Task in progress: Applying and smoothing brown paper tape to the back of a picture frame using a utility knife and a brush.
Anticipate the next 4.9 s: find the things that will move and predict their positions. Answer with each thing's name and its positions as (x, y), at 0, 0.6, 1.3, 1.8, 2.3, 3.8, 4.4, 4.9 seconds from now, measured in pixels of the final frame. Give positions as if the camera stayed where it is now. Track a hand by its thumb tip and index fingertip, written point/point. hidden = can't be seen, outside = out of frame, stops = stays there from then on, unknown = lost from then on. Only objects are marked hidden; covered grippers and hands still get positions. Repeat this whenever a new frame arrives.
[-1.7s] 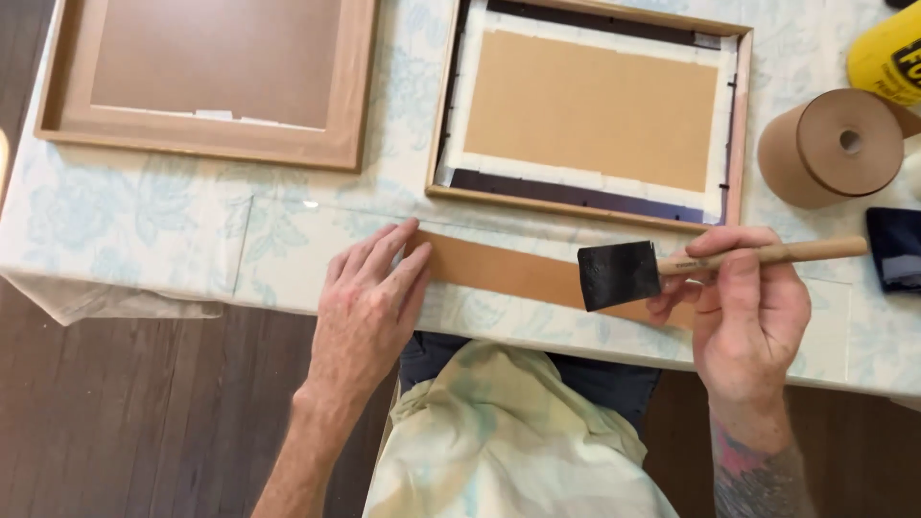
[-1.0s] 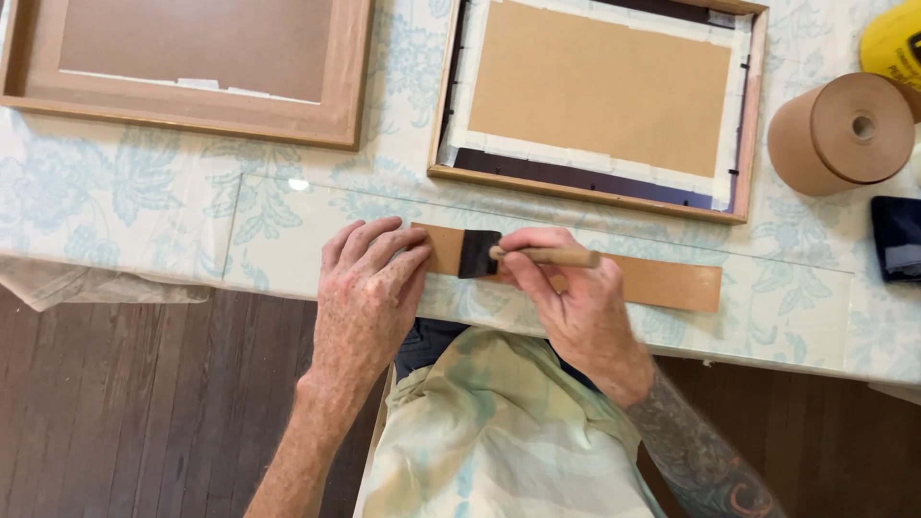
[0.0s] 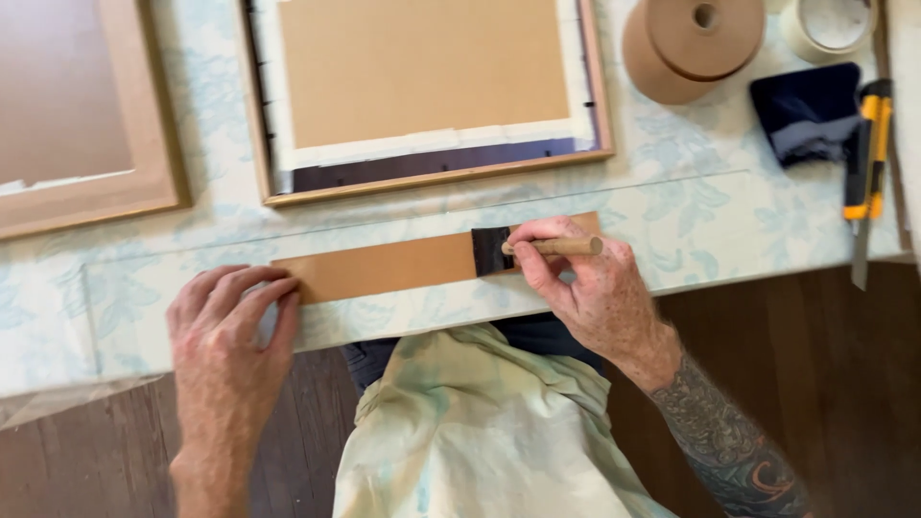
black foam brush with wooden handle: (532, 248) (697, 236) (703, 239) (682, 219) (309, 283) (249, 293) (118, 338) outside
strip of brown paper tape: (436, 260) (436, 260) (436, 260) (436, 260) (436, 260) (436, 260) (436, 260) (425, 280)
left hand: (298, 299)/(293, 282) (293, 297)/(292, 285) (287, 303)/(283, 290) (291, 304)/(283, 293) (526, 334)/(466, 284) (510, 338)/(452, 292) (499, 327)/(469, 325) (484, 293)/(476, 253)
right hand: (520, 249)/(516, 248) (669, 229)/(650, 229) (695, 233)/(680, 231) (672, 216)/(657, 215) (300, 300)/(331, 274) (232, 318)/(249, 282) (100, 357)/(139, 327) outside

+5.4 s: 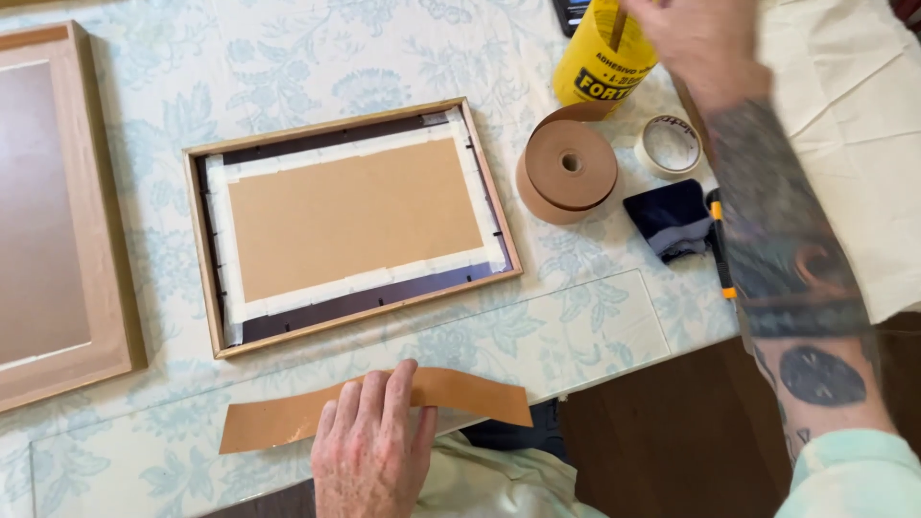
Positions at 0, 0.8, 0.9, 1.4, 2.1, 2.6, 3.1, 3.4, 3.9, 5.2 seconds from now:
strip of brown paper tape: (377, 393) (377, 387) (373, 393) (329, 424) (409, 299) (377, 300) (372, 304) (373, 305) (372, 306) (368, 311)
left hand: (421, 397)/(409, 363) (389, 393)/(363, 362) (369, 407)/(346, 373) (306, 433)/(197, 393) (217, 391)/(202, 326) (230, 329)/(243, 271) (235, 327)/(240, 271) (237, 328)/(240, 273) (234, 332)/(239, 273) (219, 335)/(227, 273)
right hand: outside/(653, 11) (495, 380)/(504, 371) (485, 397)/(488, 377) (351, 470)/(351, 433) (537, 256)/(539, 237) (496, 265)/(507, 265) (497, 269)/(505, 263) (498, 273)/(504, 262) (503, 279)/(503, 247) (511, 274)/(535, 260)

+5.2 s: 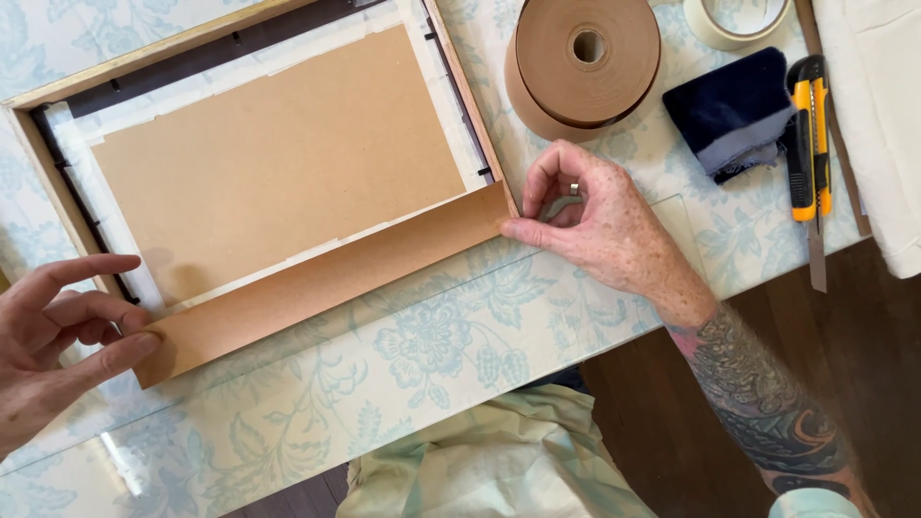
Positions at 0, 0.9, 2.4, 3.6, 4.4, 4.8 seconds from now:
strip of brown paper tape: (331, 279) (330, 279) (323, 284) (323, 282) (312, 283) (315, 291)
left hand: (145, 343)/(135, 261) (151, 340)/(137, 260) (149, 342)/(133, 266) (151, 342)/(135, 265) (136, 351)/(120, 269) (123, 358)/(111, 269)
right hand: (504, 228)/(535, 207) (506, 228)/(540, 208) (516, 239)/(538, 263) (513, 232)/(542, 193) (493, 206)/(483, 157) (499, 206)/(496, 194)

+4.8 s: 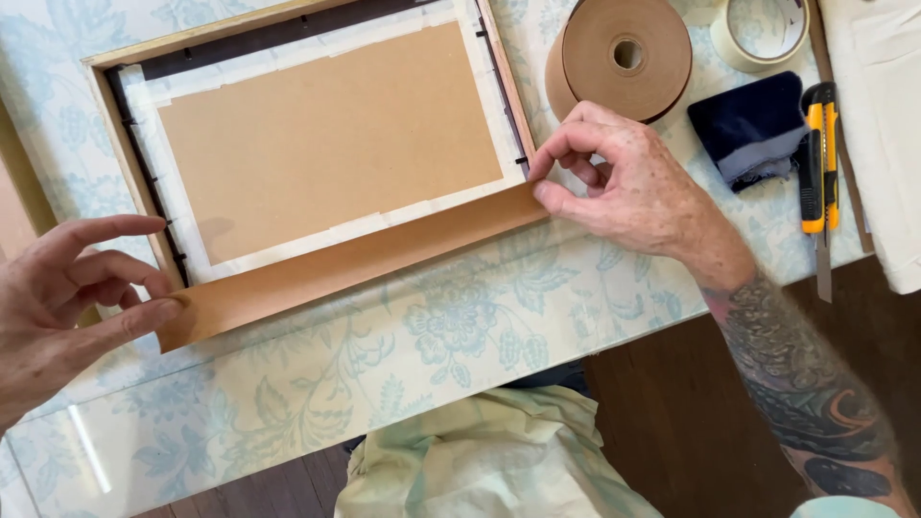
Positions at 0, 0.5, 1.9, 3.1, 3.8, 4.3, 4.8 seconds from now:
strip of brown paper tape: (357, 259) (367, 257) (375, 253) stops
left hand: (167, 309)/(164, 224) (193, 301)/(184, 226) (200, 295)/(189, 225) (203, 322)/(173, 242) (205, 323)/(177, 316) (170, 333)/(171, 330) (214, 353)/(179, 330)
right hand: (537, 192)/(535, 181) (541, 201)/(536, 182) (551, 234)/(547, 221) (553, 221)/(567, 217) (558, 219)/(567, 212) (561, 217)/(573, 218) (556, 220)/(561, 210)

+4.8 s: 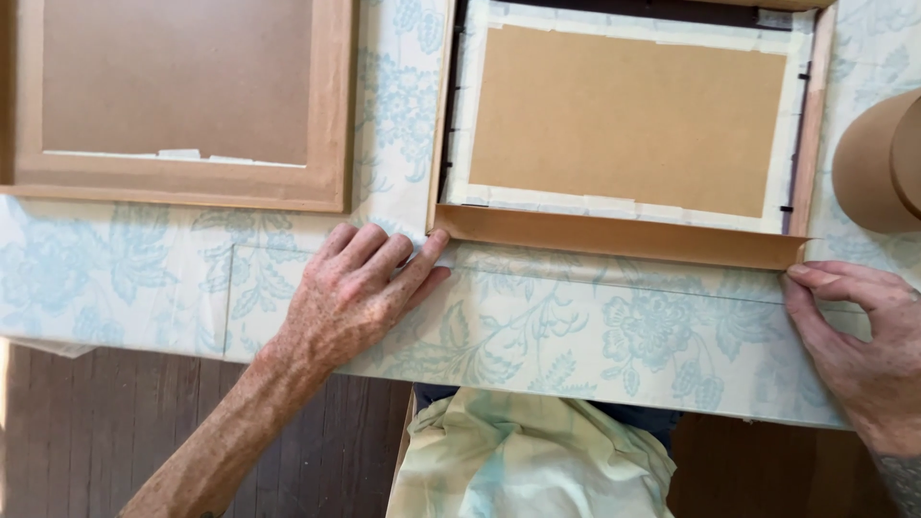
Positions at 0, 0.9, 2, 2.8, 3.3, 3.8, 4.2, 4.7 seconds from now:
left hand: (447, 266)/(439, 234) (499, 303)/(465, 232) (543, 302)/(539, 239) (486, 285)/(488, 235) outside/(830, 453) outside (726, 458)/(734, 431) (691, 340)/(694, 255)
right hand: (785, 282)/(802, 275) (787, 288)/(816, 281) (571, 308)/(571, 278) (734, 326)/(747, 280) outside outside (857, 307)/(885, 282) (705, 291)/(711, 254)

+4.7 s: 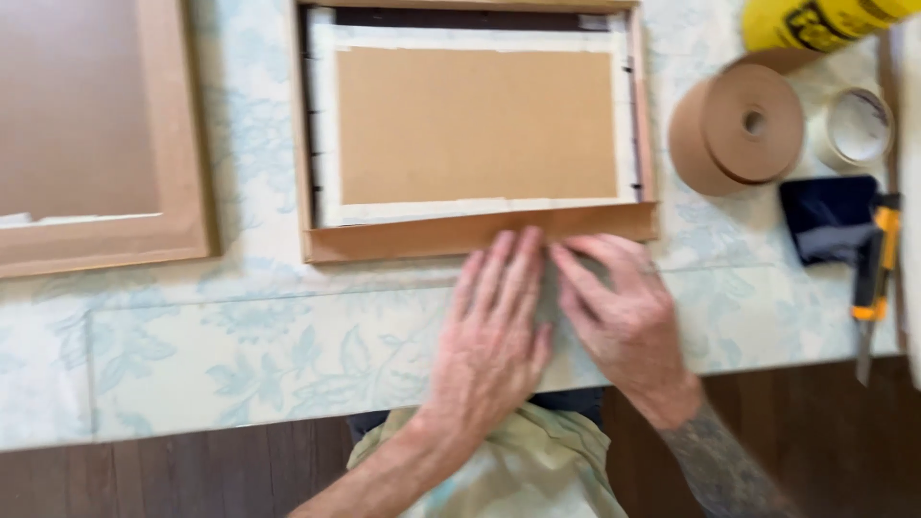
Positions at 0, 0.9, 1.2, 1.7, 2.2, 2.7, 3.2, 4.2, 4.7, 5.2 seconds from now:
left hand: (559, 322)/(544, 244) (361, 334)/(306, 258) (348, 329)/(322, 253) (349, 330)/(320, 250) (326, 260)/(318, 265) (325, 246)/(314, 274) (333, 254)/(310, 264) (258, 299)/(283, 266) (304, 252)/(310, 247) (314, 269)/(331, 255)
right hand: (560, 276)/(555, 241) (481, 310)/(468, 264) (369, 353)/(352, 268) (567, 318)/(573, 246) (643, 248)/(648, 238) (640, 242)/(640, 235) (512, 247)/(506, 247) (321, 263)/(323, 256) (358, 267)/(357, 257) (510, 265)/(505, 245)

